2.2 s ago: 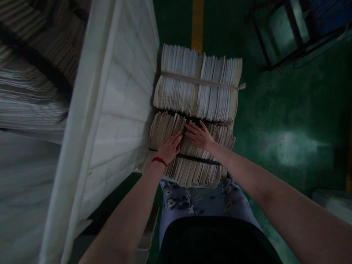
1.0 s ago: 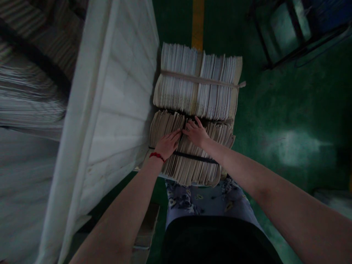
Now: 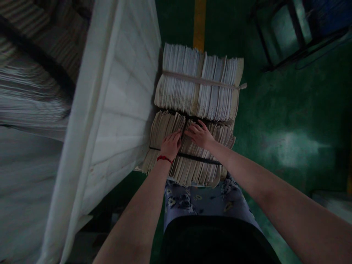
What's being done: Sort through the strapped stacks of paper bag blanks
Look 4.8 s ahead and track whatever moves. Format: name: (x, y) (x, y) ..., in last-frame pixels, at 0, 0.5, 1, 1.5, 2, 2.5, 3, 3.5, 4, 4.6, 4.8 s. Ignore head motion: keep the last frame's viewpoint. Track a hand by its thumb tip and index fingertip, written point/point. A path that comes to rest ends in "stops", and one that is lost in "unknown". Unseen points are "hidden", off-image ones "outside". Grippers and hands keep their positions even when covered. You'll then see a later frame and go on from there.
left hand: (179, 140)/(182, 134) (180, 140)/(182, 135) (177, 139)/(181, 135) (172, 141)/(180, 135) (172, 141)/(181, 134) (172, 141)/(180, 133) (173, 141)/(181, 133) (173, 142)/(182, 134) (172, 141)/(182, 133) stops

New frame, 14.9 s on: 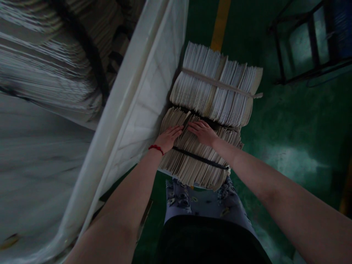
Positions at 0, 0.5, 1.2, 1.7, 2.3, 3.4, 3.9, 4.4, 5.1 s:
right hand: (196, 134)/(187, 129) (194, 133)/(186, 127) (194, 135)/(184, 127) (194, 135)/(185, 129) (187, 132)/(182, 130) (194, 135)/(183, 128) (193, 135)/(183, 129) (193, 134)/(181, 125) (193, 134)/(183, 128)

